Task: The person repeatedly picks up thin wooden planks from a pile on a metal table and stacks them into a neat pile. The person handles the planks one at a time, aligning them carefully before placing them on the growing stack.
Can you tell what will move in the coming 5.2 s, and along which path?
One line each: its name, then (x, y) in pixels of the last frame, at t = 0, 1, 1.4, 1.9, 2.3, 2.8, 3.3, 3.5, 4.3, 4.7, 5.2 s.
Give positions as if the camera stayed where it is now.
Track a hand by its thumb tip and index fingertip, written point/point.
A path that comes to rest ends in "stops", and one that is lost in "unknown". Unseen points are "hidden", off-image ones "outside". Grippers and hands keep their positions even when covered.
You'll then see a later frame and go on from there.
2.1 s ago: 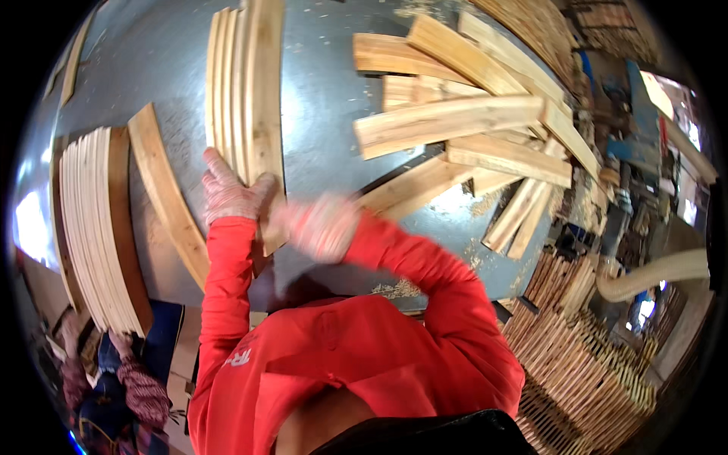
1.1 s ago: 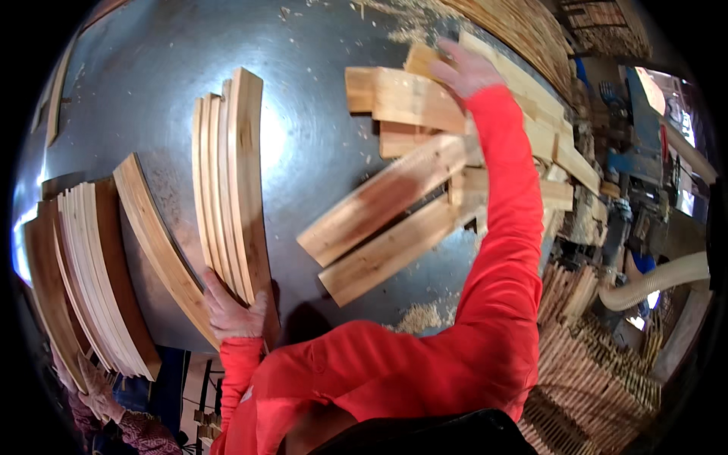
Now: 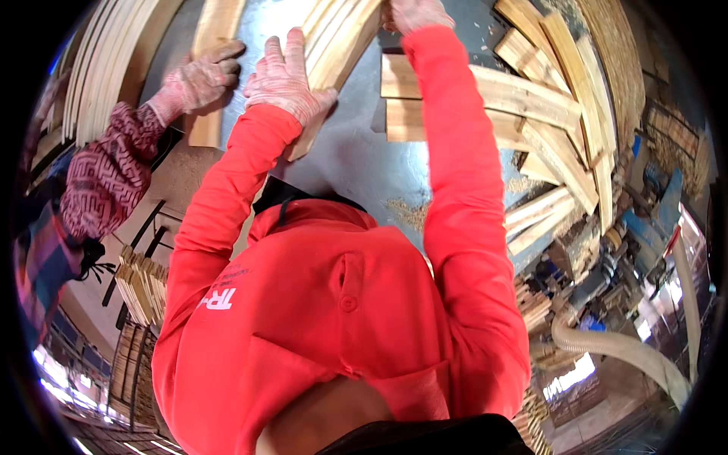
bundle of curved wooden planks: (332, 45) (352, 14) (322, 59) (302, 45) (200, 43) (194, 29) (188, 46) (195, 40) (191, 27) outside outside
red-streaked wooden plank: (483, 89) (377, 20) hidden hidden hidden hidden hidden hidden hidden hidden hidden
light wooden plank: (483, 125) (483, 125) (483, 125) (483, 125) (483, 125) (483, 125) (483, 125) (483, 125) (483, 125) (483, 125) (494, 81)
left hand: (330, 87)/(293, 28) (330, 109)/(295, 46) (301, 62)/(295, 28) (261, 66)/(256, 59) (142, 104)/(144, 120) (126, 139)/(135, 148) (116, 157)/(133, 140) (102, 185)/(99, 174) (87, 163)/(86, 164) (175, 70)/(153, 46) (382, 126)/(371, 85)
right hand: outside (395, 0)/(399, 11) (366, 64)/(349, 58) (273, 75)/(325, 32) (185, 118)/(228, 55) outside unknown

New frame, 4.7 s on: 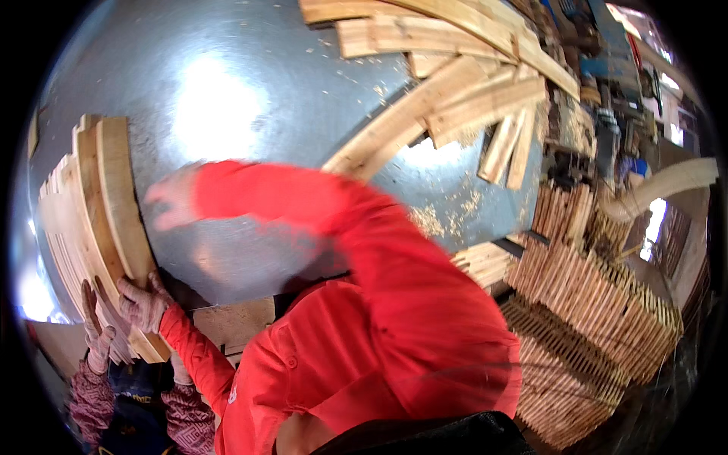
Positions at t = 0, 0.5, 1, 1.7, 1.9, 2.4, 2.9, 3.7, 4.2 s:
bundle of curved wooden planks: (108, 222) (123, 214) (123, 214) (123, 214) (123, 214) hidden hidden hidden hidden
light wooden plank: (404, 114) (271, 170) (329, 121) (280, 95) (280, 95) (280, 95) (280, 95) hidden hidden
pinkish wooden plank: (487, 109) (487, 109) (478, 107) (285, 151) (309, 124) (302, 157) (302, 157) (302, 157) (359, 125)
knotted wooden plank: hidden hidden (456, 62) (405, 50) (376, 69) (162, 225) (178, 220) (178, 220) hidden
golden curved wooden plank: hidden (462, 19) (462, 19) (462, 19) (462, 19) (360, 4) (436, 57) (287, 75) (285, 165)
left hand: (149, 275)/(119, 275) (311, 208)/(276, 186) (367, 177)/(350, 157) (298, 189)/(274, 194) (336, 172)/(302, 151) (199, 258)/(177, 260) (342, 192)/(289, 184) (336, 165)/(320, 159) (335, 212)/(280, 201)
right hand: (172, 225)/(161, 195) (351, 167)/(334, 133) (482, 121)/(475, 80) (439, 48)/(449, 16) (366, 100)/(370, 67) (412, 20)/outside (415, 27)/(381, 32) (331, 96)/(313, 103) (356, 155)/(360, 144)

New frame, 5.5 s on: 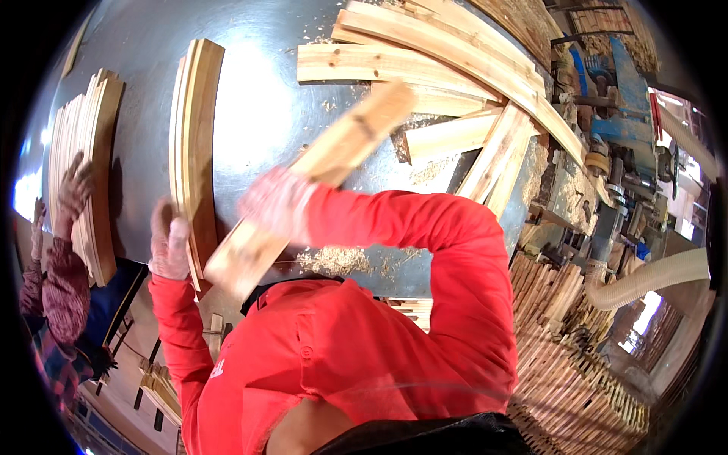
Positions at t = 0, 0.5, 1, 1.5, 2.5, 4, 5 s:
dark-knotted wooden plank: (313, 182) (152, 130) (133, 177) (133, 177) (133, 177) hidden hidden
pale curved wooden plank: (444, 48) (382, 26) (290, 70) (206, 165) hidden hidden hidden
bundle of curved wooden planks: (185, 154) (185, 154) (180, 156) (198, 159) (224, 148) (209, 145) (184, 180)
pale wooden plank: hidden hidden hidden hidden hidden (335, 98) (354, 116)
left hand: (191, 222)/(183, 201) (155, 228)/(137, 189) (187, 215)/(145, 198) (222, 217)/(182, 198) (235, 212)/(197, 198) (223, 216)/(176, 191) (325, 189)/(314, 162)
right hand: (261, 216)/(257, 201) (417, 56)/(430, 26) (309, 78)/(318, 74) (214, 164)/(238, 150) (222, 89)/(254, 91) (302, 104)/(318, 76) (387, 117)/(379, 95)

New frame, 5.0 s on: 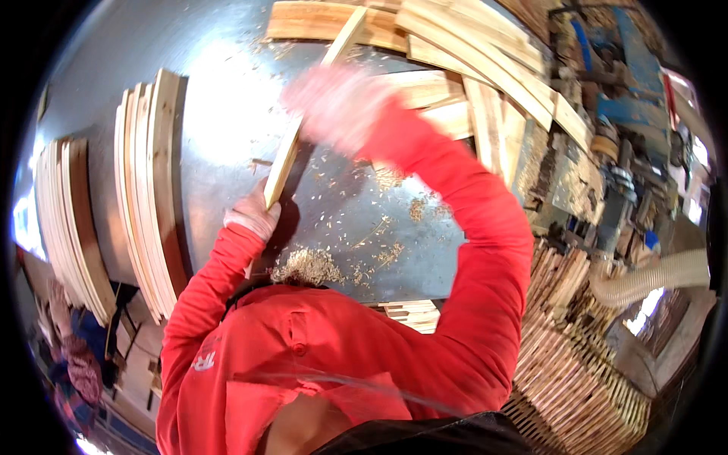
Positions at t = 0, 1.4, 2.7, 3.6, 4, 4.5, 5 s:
pale wooden plank: (301, 119) (203, 169) hidden hidden hidden hidden hidden
small bundle of wooden planks: hidden hidden hidden (190, 160) (191, 163) (174, 169) (99, 232)
broad pale wooden plank: hidden hidden (149, 248) (94, 237) (94, 237) hidden hidden
streaked pale wooden plank: hidden (484, 139) (484, 139) (382, 50) (290, 154) hidden hidden
reddish-grained wooden plank: hidden hidden hidden hidden (464, 149) (467, 145) (324, 114)
left hand: (279, 203)/(268, 173) (225, 230)/(204, 219) (134, 388)/(143, 361) (207, 243)/(188, 212) (213, 219)/(188, 189) (187, 235)/(166, 221) (270, 217)/(249, 172)
right hand: (336, 116)/(325, 92) (257, 183)/(283, 145) (100, 225)/(88, 194) (365, 74)/(370, 80) (276, 186)/(280, 181) (437, 153)/(473, 104) (307, 124)/(286, 112)

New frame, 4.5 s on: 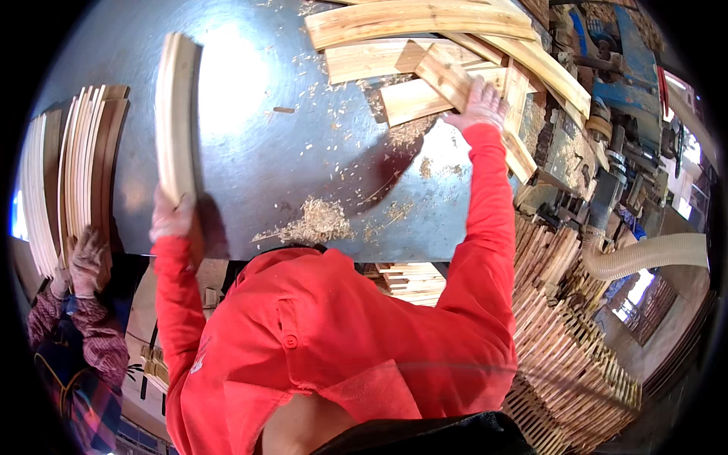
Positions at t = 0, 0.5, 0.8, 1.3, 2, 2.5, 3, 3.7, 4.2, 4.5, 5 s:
small bundle of wooden planks: (177, 125) (97, 182) (97, 182) (97, 182) (97, 182) (97, 182) hidden hidden hidden hidden hidden
reddish-grained wooden plank: (475, 108) (364, 54) (444, 45) outside (406, 63) (367, 43) (382, 187) (257, 123) (226, 81) (213, 90) (216, 94)
yellow knotted wooden plank: (415, 20) (415, 20) (303, 2) (136, 38) (237, 121) (151, 140) (175, 162) (175, 162) (175, 162) (175, 162) (173, 152)
golden wooden plank: hidden hidden hidden (294, 13) (294, 13) (294, 13) (294, 13) (339, 59) (270, 110) (253, 124) (255, 144)
left hand: (186, 195)/(164, 183) (288, 162)/(264, 121) (263, 44)/outside (133, 58)/(124, 38) (214, 132)/(201, 114) (153, 211)/(127, 204) (318, 124)/(327, 94) (274, 162)/(266, 153) (278, 151)/(264, 135) (245, 180)/(222, 166) (174, 209)/(153, 201)
right hand: (444, 116)/(481, 74) (340, 66)/(315, 57) (424, 9)/(427, 13) (374, 37)/outside (240, 131)/(264, 91) (406, 110)/(422, 61) (375, 155)/(355, 151) (386, 94)/(384, 48) (353, 3)/outside outside outside

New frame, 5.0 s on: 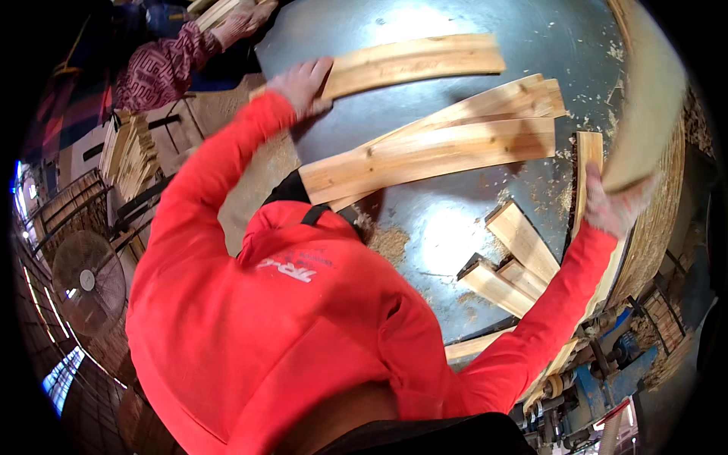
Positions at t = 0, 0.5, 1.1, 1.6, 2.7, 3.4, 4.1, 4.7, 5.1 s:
reddish-grained wooden plank: (455, 114) (455, 114) (455, 114) (492, 101) hidden hidden hidden hidden hidden
yellow knotted wooden plank: (387, 65) (381, 42) (385, 19) (385, 19) (385, 19) (385, 19) (385, 19) hidden hidden
golden wooden plank: (427, 154) (427, 154) (427, 154) (465, 127) hidden hidden hidden hidden hidden
whitish curved wooden plank: (648, 102) (407, 27) (391, 23) (391, 23) (391, 23) (391, 23) (391, 23) hidden hidden
thin light wooden plank: hidden hidden hidden (495, 346) (482, 319) (494, 103) hidden hidden hidden
bundle of curved wooden planks: hidden hidden hidden hidden (434, 68) (454, 86) (468, 94) (476, 90) (481, 97)
honey-colored wooden plank: hidden hidden hidden hidden hidden (589, 233) (558, 228) (491, 103) (502, 114)
light yellow wooden plank: hidden hidden hidden hidden hidden (612, 181) (610, 181) (608, 180) (601, 208)
left hand: (333, 94)/(331, 63) (322, 63)/(335, 35) (355, 150)/(359, 82) (373, 171)/(388, 115) (360, 114)/(374, 64) (404, 157)/(402, 138) (403, 138)/(409, 75) (387, 132)/(407, 74) (444, 167)/(470, 113)
right hand: (588, 161)/(653, 170) (419, 26)/(398, 6) (568, 272)/(601, 273) (597, 248)/(608, 245) (455, 323)/(470, 328) (571, 275)/(604, 270) (622, 200)/(616, 184) (573, 208)/(611, 197) (596, 238)/(592, 223)

